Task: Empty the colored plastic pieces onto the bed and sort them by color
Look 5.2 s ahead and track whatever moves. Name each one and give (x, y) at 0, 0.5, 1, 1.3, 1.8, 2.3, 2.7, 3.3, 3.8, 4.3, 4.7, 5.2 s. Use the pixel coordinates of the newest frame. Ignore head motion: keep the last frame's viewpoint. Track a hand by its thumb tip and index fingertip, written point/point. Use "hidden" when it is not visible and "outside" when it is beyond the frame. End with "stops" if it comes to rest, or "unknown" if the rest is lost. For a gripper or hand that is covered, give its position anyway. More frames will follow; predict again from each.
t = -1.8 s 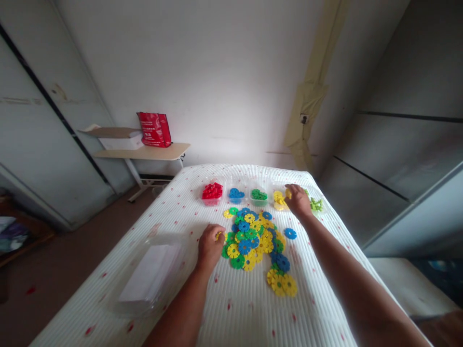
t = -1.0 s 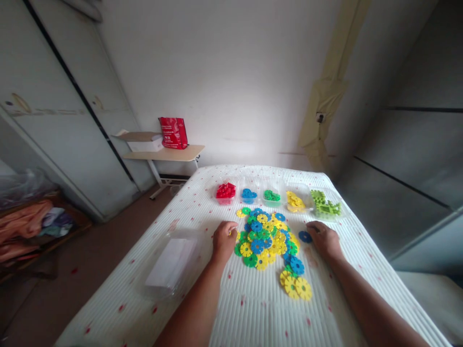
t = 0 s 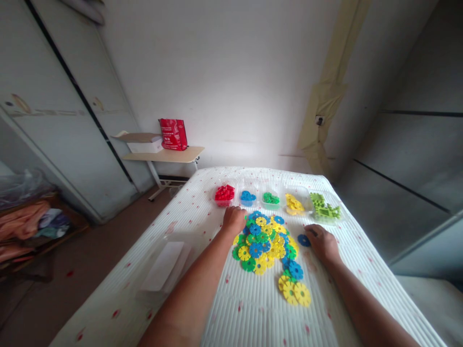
blue flower-shaped disc: (304, 240) (304, 240) (304, 240) (304, 240) (304, 240) (304, 240) (304, 237) (283, 218) hidden hidden hidden (252, 195)
left hand: (244, 219)/(248, 218) (249, 228)/(256, 220) (251, 229)/(258, 222) (257, 208)/(264, 202) (257, 207)/(263, 203) (231, 233)/(237, 229) stops
right hand: (309, 232)/(304, 231) (309, 232)/(304, 232) (309, 232)/(304, 232) (308, 232)/(304, 232) (309, 232)/(304, 232) (303, 246)/(299, 237) (301, 241)/(300, 234) (279, 220)/(282, 217) (277, 221)/(280, 219) (275, 220)/(276, 217) (276, 223)/(276, 219) (253, 194)/(252, 187)

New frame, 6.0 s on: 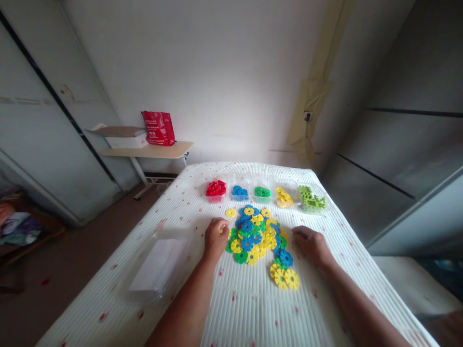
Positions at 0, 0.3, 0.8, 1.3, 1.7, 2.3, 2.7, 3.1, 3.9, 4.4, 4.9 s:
small bunch of yellow flower-shaped discs: (287, 279) (287, 279) (288, 281) (288, 278) (285, 281) (290, 278) (294, 275) (296, 271) (286, 197) hidden hidden
right hand: (297, 235)/(292, 234) (295, 235)/(292, 234) (294, 292)/(286, 267) (292, 288)/(287, 274) (287, 288)/(280, 276) (293, 284)/(287, 275) (294, 282)/(284, 267) (297, 279)/(287, 264) (286, 200)/(281, 193) (267, 216)/(262, 206) (267, 221)/(262, 212)

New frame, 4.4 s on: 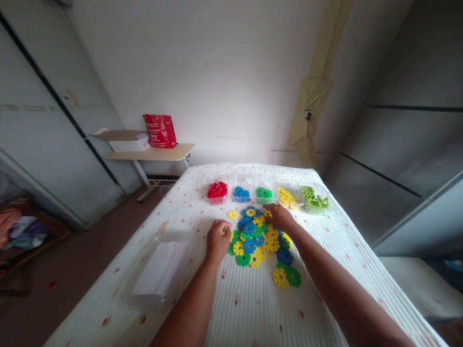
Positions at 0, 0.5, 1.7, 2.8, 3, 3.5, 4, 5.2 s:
left hand: (226, 230)/(231, 228) (226, 230)/(231, 228) (215, 222)/(217, 219) (217, 222)/(219, 220) (223, 224)/(225, 220) (251, 234)/(248, 222) (249, 229)/(248, 217) (241, 216)/(245, 213)
right hand: (269, 217)/(264, 207) (269, 222)/(263, 213) (232, 217)/(230, 208) (284, 208)/(281, 208) (292, 227)/(288, 229) stops

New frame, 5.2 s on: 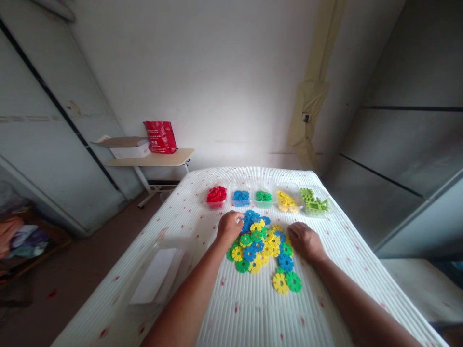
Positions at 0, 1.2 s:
left hand: (240, 221)/(244, 217) (270, 222)/(269, 218)

